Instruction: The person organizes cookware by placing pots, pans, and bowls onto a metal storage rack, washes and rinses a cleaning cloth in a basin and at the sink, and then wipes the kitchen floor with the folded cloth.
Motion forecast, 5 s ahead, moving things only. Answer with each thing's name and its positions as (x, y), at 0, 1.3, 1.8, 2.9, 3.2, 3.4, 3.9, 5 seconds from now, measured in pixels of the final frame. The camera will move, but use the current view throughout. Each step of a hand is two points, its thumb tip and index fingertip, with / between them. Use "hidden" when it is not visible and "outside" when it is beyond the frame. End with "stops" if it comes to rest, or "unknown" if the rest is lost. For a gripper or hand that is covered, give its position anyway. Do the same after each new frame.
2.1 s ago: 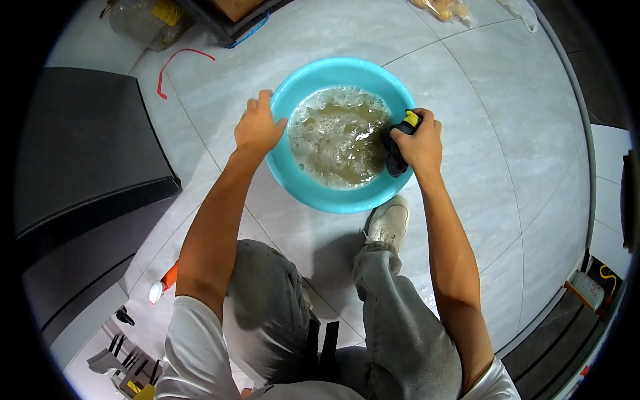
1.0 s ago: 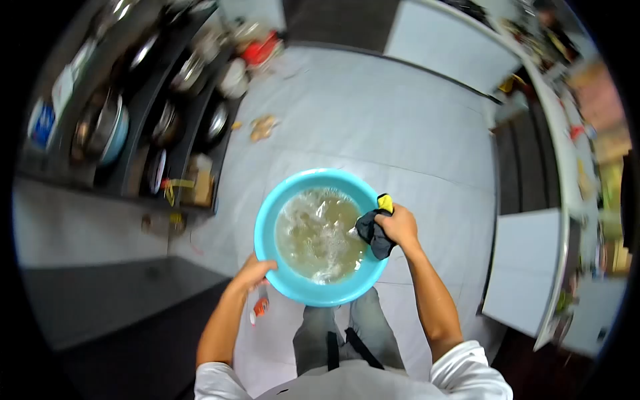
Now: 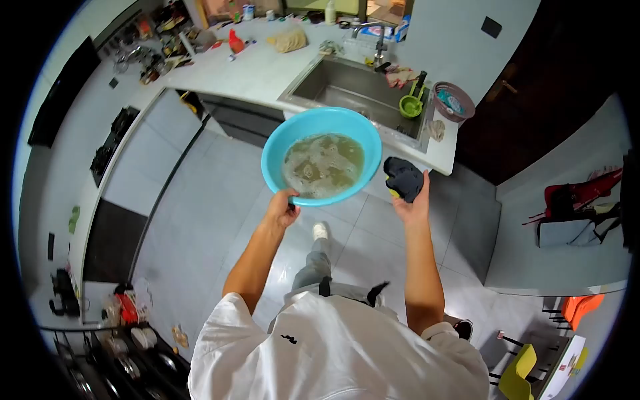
turquoise plastic basin: (321, 157) (326, 64) (326, 56) (316, 64) (317, 70) (334, 76) (317, 72) (312, 43)
yellow and dark gray cleaning cloth: (403, 178) (395, 100) (382, 101) (380, 76) (375, 91) (380, 99) (385, 106) (380, 112)
left hand: (295, 192)/(292, 193) (308, 63)/(302, 52) (306, 58)/(311, 42) (296, 68)/(294, 68) (299, 73)/(297, 75) (311, 79)/(310, 81) (295, 78)/(296, 81) (293, 53)/(294, 35)
right hand: (425, 171)/(407, 169) (405, 95)/(399, 94) (389, 92)/(385, 96) (378, 74)/(386, 64) (376, 89)/(387, 81) (379, 96)/(389, 89) (384, 104)/(394, 99) (379, 108)/(388, 106)

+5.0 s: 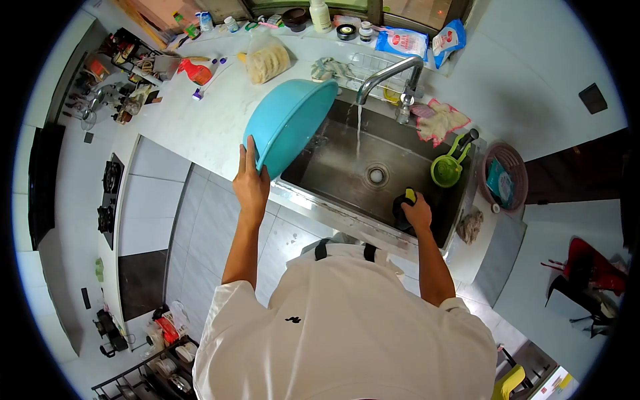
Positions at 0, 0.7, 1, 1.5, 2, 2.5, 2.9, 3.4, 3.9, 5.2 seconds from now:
turquoise plastic basin: (288, 126) (346, 160) stops
yellow and dark gray cleaning cloth: (403, 207) (423, 201) (428, 204) (430, 198) (442, 168) (429, 152) (430, 160) (436, 155) (440, 170) (422, 218)
chrome swivel faucet: (389, 70) (389, 70) (389, 70) (411, 82) (440, 92) (394, 73) stops
steel wool scrubber: hidden hidden hidden hidden hidden hidden hidden (462, 202) hidden (418, 208)
left hand: (258, 164)/(248, 136) (321, 169)/(306, 166) (324, 158)/(303, 144) (401, 114)/(394, 104) (446, 151)/(444, 128) (417, 138)/(429, 142) (423, 138)/(432, 146) (425, 134)/(431, 143) (446, 157)/(441, 151) (364, 171)/(369, 174)
right hand: (403, 204)/(416, 192) (435, 208)/(428, 197) (443, 211)/(435, 198) (452, 198)/(439, 186) (451, 164)/(441, 152) (435, 147)/(446, 141) (434, 147)/(439, 149) (445, 143)/(441, 151) (454, 159)/(449, 162) (417, 212)/(420, 210)

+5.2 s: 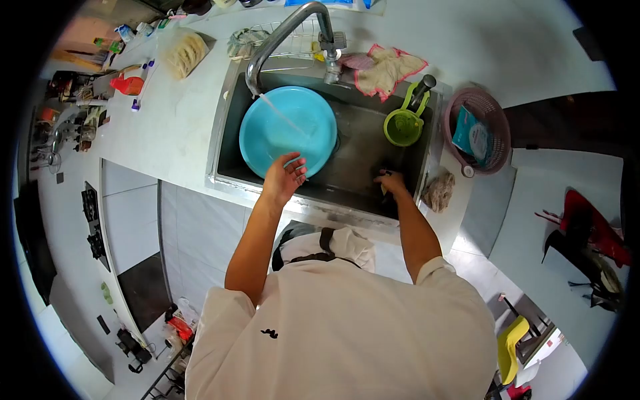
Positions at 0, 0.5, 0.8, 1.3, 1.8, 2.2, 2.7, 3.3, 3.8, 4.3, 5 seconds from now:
yellow and dark gray cleaning cloth: (384, 183) (384, 172) (387, 135) (332, 171) (346, 157) (374, 160) (382, 162) (400, 147) (367, 145) (387, 152) (400, 183)
steel wool scrubber: (381, 170) (370, 139) (405, 64) (415, 65) stops
left hand: (288, 153)/(298, 153) (294, 155)/(302, 154) (301, 149)/(308, 149) (325, 163)/(322, 149) (330, 175)/(330, 154) (346, 178)/(350, 141) (358, 131)/(358, 123) (405, 96)/(407, 97) (336, 130)/(324, 109) (377, 171)/(381, 144) (398, 179)/(416, 178)
right hand: (376, 178)/(381, 174) (370, 156)/(379, 144) (380, 110)/(397, 88) (338, 146)/(332, 141) (362, 136)/(369, 125) (404, 149)/(412, 130) (411, 178)/(414, 150) (372, 183)/(403, 133) (397, 162)/(400, 139) (406, 150)/(405, 129) (406, 177)/(384, 168)

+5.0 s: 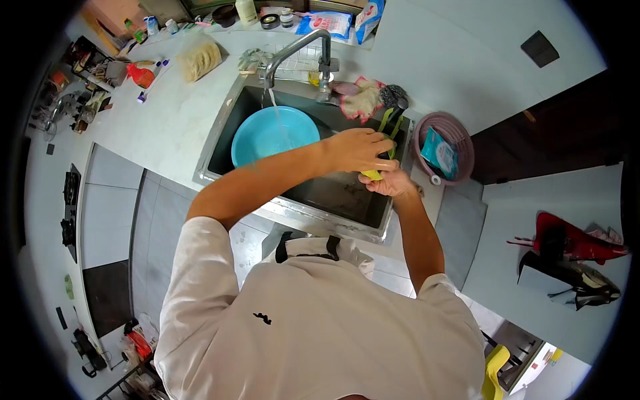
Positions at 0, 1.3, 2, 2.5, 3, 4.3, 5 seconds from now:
yellow and dark gray cleaning cloth: (375, 171) (368, 147) (188, 237) (144, 335) (134, 343) (127, 375) (150, 338)
left hand: (373, 166)/(388, 163) (345, 161)/(342, 161) (171, 258)/(172, 260) (140, 334)/(137, 336) (136, 352)/(129, 348) (132, 390)/(133, 389) (157, 352)/(156, 350)
right hand: (380, 167)/(361, 161) (369, 161)/(381, 142) (204, 223)/(208, 209) (147, 326)/(142, 322) (125, 337)/(124, 336) (124, 361)/(122, 360) (140, 317)/(141, 317)

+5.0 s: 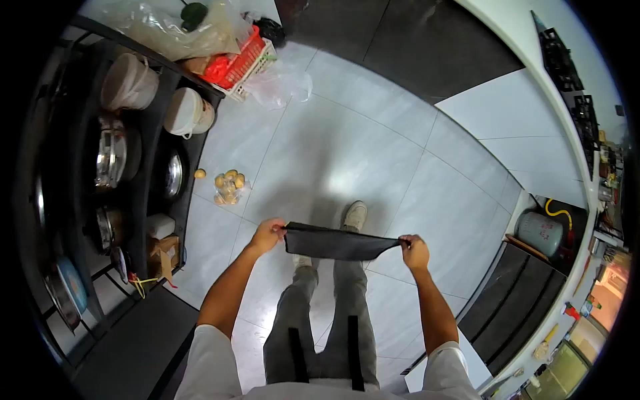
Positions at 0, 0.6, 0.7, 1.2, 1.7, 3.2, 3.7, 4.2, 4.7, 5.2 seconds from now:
yellow and dark gray cleaning cloth: (338, 243) (363, 138) (362, 147) (357, 163) (346, 157) (359, 146) (348, 164) (350, 153) (394, 109) (326, 89)
left hand: (283, 231)/(286, 227) (325, 151)/(329, 149) (325, 160)/(328, 159) (324, 179)/(330, 174) (332, 161)/(331, 167) (350, 142)/(348, 137) (335, 167)/(335, 171) (329, 152)/(322, 138) (337, 145)/(317, 122) (336, 143)/(317, 121)
right hand: (403, 241)/(403, 240) (402, 172)/(402, 169) (394, 182)/(394, 179) (385, 193)/(390, 193) (325, 179)/(324, 172) (373, 154)/(376, 149) (359, 180)/(357, 180) (342, 160)/(347, 148) (384, 114)/(398, 105) (318, 98)/(320, 85)

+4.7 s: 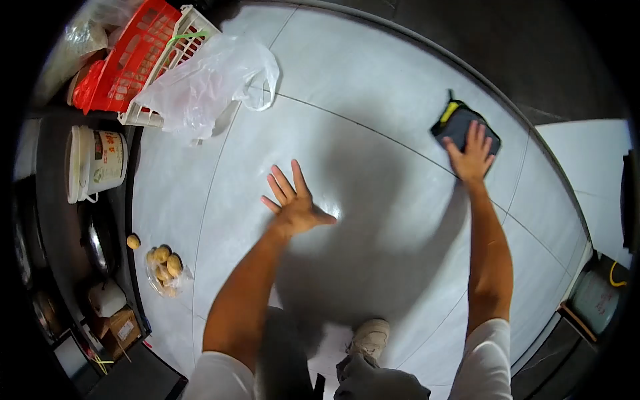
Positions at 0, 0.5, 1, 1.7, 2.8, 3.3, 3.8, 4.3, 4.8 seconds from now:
yellow and dark gray cleaning cloth: (465, 130) (309, 83) (490, 174) (312, 66) (411, 129) (395, 267) (260, 119) (392, 147) (419, 235)
left hand: (335, 222)/(289, 164) (335, 218)/(290, 162) (329, 218)/(289, 165) (330, 217)/(291, 170) (325, 216)/(290, 163) (312, 285)/(277, 229) (303, 276)/(280, 228) (307, 277)/(278, 227) (312, 279)/(284, 227)
right hand: (443, 140)/(473, 122) (291, 106)/(292, 74) (469, 170)/(498, 164) (282, 90)/(298, 56) (399, 145)/(417, 121) (382, 279)/(393, 258) (247, 147)/(246, 112) (373, 172)/(379, 139) (392, 258)/(411, 220)

